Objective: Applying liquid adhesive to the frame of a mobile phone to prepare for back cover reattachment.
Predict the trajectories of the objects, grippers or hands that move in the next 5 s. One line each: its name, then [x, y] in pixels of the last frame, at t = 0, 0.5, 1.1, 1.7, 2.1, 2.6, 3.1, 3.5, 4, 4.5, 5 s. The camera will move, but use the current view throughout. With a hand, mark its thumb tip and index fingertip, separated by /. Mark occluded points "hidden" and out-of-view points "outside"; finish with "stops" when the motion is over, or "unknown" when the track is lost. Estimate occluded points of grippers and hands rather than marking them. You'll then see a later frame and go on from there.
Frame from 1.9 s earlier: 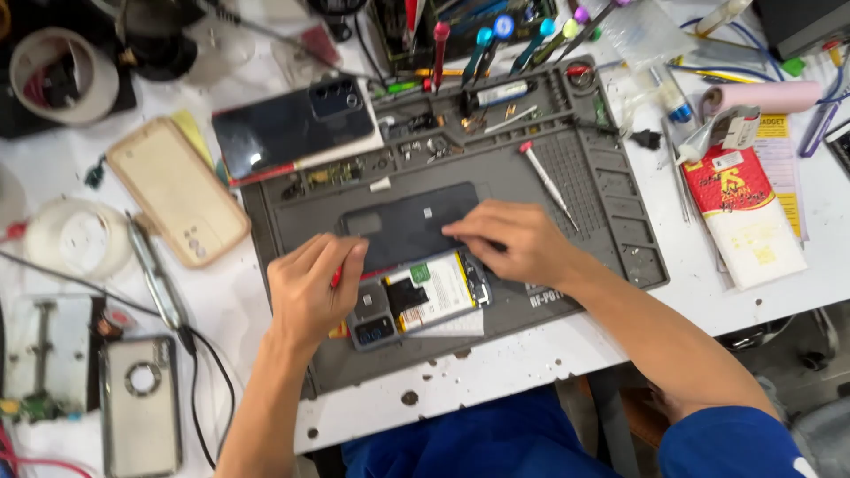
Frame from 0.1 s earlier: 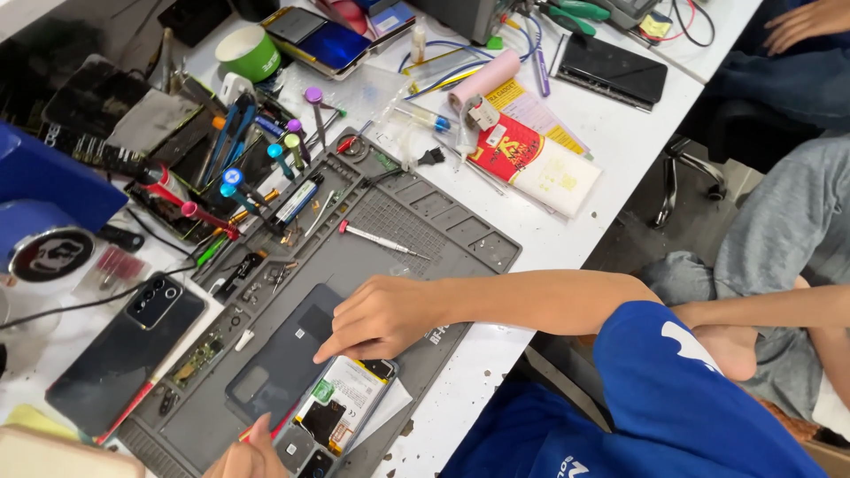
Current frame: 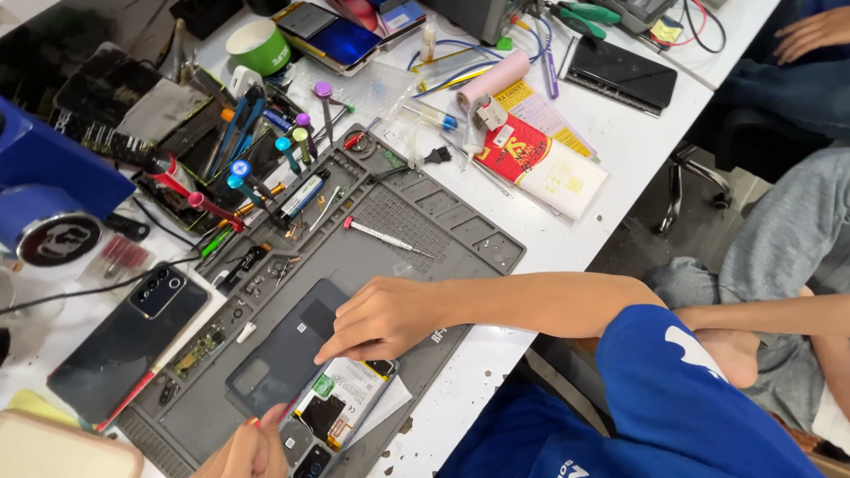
open phone with exposed battery: [335, 417] [335, 417] [340, 408] [331, 413] [332, 406] [308, 401] [305, 393] [333, 424] [342, 428] stops
red and white paper packet: [345, 422] [345, 422] [345, 422] [345, 422] [322, 418] [309, 424] [308, 411] [324, 416] [344, 413] stops
left hand: [283, 402]/[251, 477] [268, 411]/[276, 445] outside/[285, 401] outside/[241, 423] outside/[251, 440] [293, 469]/[208, 421] [321, 416]/[313, 398] [286, 423]/[306, 412] [303, 413]/[319, 412] stops
right hand: [336, 353]/[318, 361] [355, 364]/[376, 359] [351, 440]/[294, 410] [345, 448]/[301, 424] [343, 445]/[308, 406] [324, 435]/[285, 389] [315, 444]/[277, 388] [340, 425]/[319, 409] [338, 406]/[320, 397] [335, 400]/[331, 397] [337, 399]/[331, 389]

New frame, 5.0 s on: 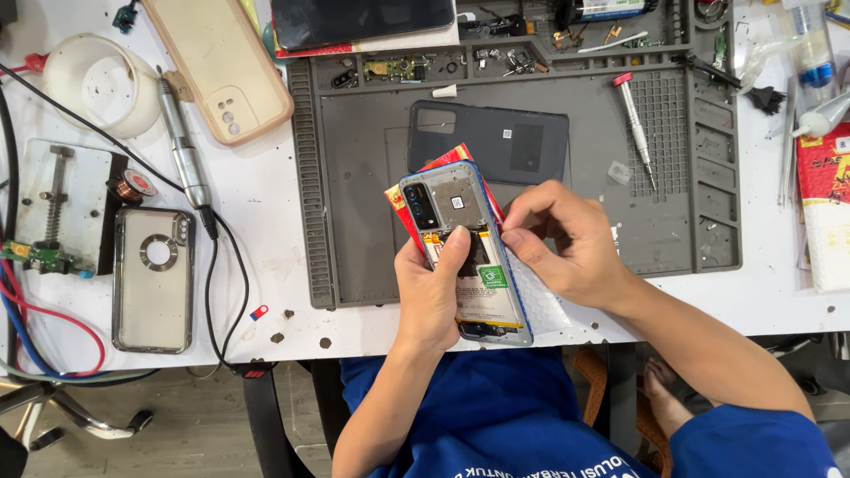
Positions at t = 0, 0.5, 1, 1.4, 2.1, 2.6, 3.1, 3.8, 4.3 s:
open phone with exposed battery: [466, 254] [466, 251] [449, 246] [444, 254] [457, 247] [532, 257] [542, 262] [546, 271] [549, 275]
red and white paper packet: [473, 246] [473, 246] [461, 239] [458, 247] [465, 235] [503, 247] [500, 263] [509, 261] [509, 262]
left hand: [474, 217]/[468, 224] [467, 221]/[464, 226] [431, 221]/[448, 215] [427, 230]/[440, 222] [448, 220]/[444, 213] [513, 273]/[516, 255] [507, 262]/[511, 264] [530, 288]/[513, 270] [531, 296]/[515, 260]
right hand: [505, 232]/[504, 218] [507, 223]/[504, 225] [643, 205]/[673, 192] [678, 235]/[688, 240] outside [529, 322]/[526, 218] [571, 258]/[495, 216] [574, 262]/[489, 226] [574, 269]/[494, 232]

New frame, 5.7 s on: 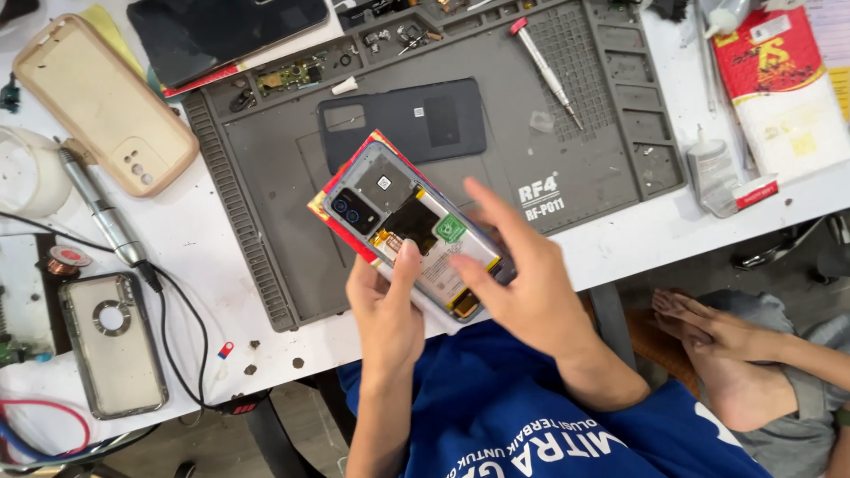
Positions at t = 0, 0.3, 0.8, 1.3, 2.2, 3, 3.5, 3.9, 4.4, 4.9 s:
red and white paper packet: [405, 223] [401, 227] [404, 240] stops
dark phone back cover: [402, 126] [402, 126] [402, 126] [411, 130] [315, 93] [287, 94] [305, 103] [286, 108] [295, 111] [303, 115]
left hand: [409, 246]/[407, 225] [409, 253]/[366, 210] [376, 284]/[332, 261] [271, 402]/[290, 311] [337, 89]/[349, 120] [322, 97]/[330, 121] [335, 108]/[327, 154] [314, 105]/[308, 151] [323, 110]/[308, 163] [333, 111]/[312, 167]
right hand: [455, 259]/[463, 188] [446, 258]/[441, 201] [437, 222]/[426, 190] [438, 91]/[446, 86] [379, 90]/[381, 107] [377, 119]/[362, 111] [375, 116]/[382, 129] [378, 135]/[355, 106] [375, 118]/[364, 119] [369, 101]/[383, 136]

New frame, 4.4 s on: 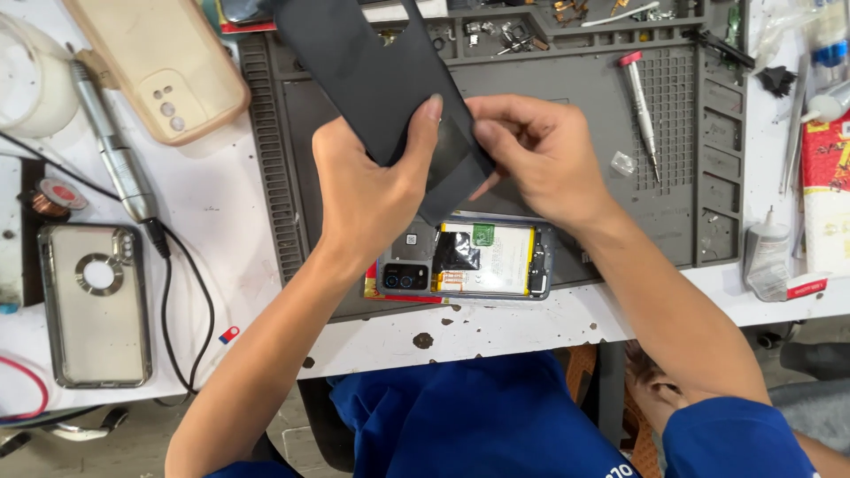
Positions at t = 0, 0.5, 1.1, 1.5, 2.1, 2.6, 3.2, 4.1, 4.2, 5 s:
dark phone back cover: [388, 96] [396, 102] [385, 98] [391, 103] [393, 104] [400, 105] [399, 105] [392, 104] [392, 102] [405, 104]
left hand: [432, 107]/[399, 163] [440, 110]/[401, 169] [423, 97]/[397, 151] [424, 99]/[395, 153] [437, 112]/[380, 177] [435, 116]/[391, 175] [432, 118]/[411, 161] [424, 108]/[390, 164] [422, 105]/[383, 168] [439, 127]/[411, 173]
right hand: [475, 126]/[455, 120] [473, 105]/[473, 145] [476, 138]/[452, 113] [475, 139]/[450, 117] [476, 134]/[453, 126] [479, 135]/[453, 126] [478, 130]/[457, 114] [487, 120]/[480, 121] [481, 121]/[473, 121] [477, 139]/[486, 147]

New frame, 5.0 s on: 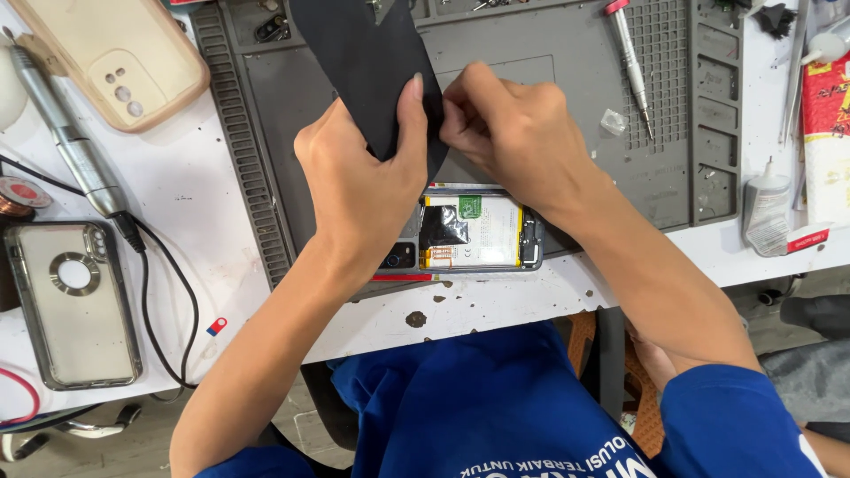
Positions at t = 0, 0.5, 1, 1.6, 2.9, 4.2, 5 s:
dark phone back cover: [376, 66] [349, 58] [358, 64] [355, 64] [353, 62] [323, 48] [365, 17]
left hand: [413, 89]/[387, 142] [395, 65]/[365, 133] [404, 69]/[375, 137] [396, 62]/[364, 129] [395, 67]/[355, 142] [369, 42]/[362, 110] [244, 30]/[390, 65]
right hand: [457, 102]/[467, 110] [463, 94]/[458, 83] [452, 80]/[454, 109] [461, 107]/[437, 93] [467, 77]/[462, 84] [468, 92]/[450, 82] [486, 103]/[471, 72]

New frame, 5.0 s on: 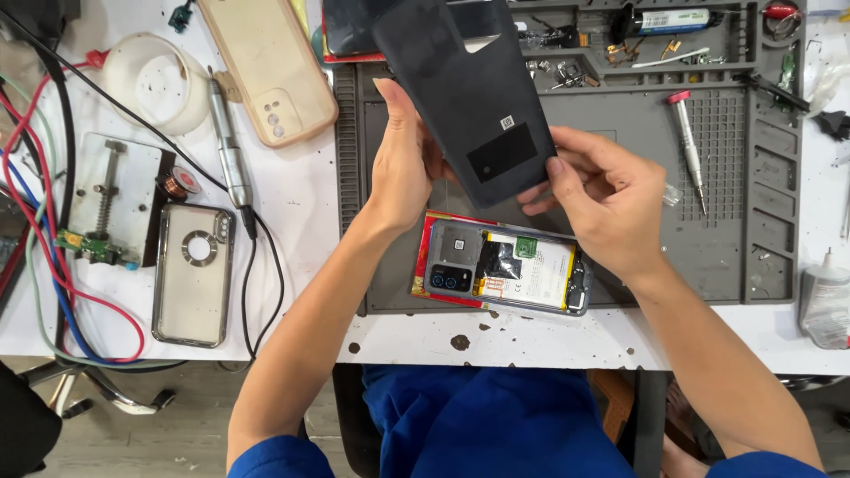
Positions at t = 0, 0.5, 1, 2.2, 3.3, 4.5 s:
dark phone back cover: [465, 90] [457, 96] [528, 162] [522, 194] [513, 161] [769, 210]
left hand: [382, 92]/[476, 126] [499, 133]/[455, 175] [522, 195]/[515, 199] [517, 220]/[462, 223] [518, 194]/[487, 206] [478, 201]/[508, 194]
right hand: [550, 164]/[542, 139] [549, 155]/[537, 135] [583, 130]/[584, 105] [644, 105]/[642, 113] [698, 97]/[687, 108] [749, 285]/[739, 205]

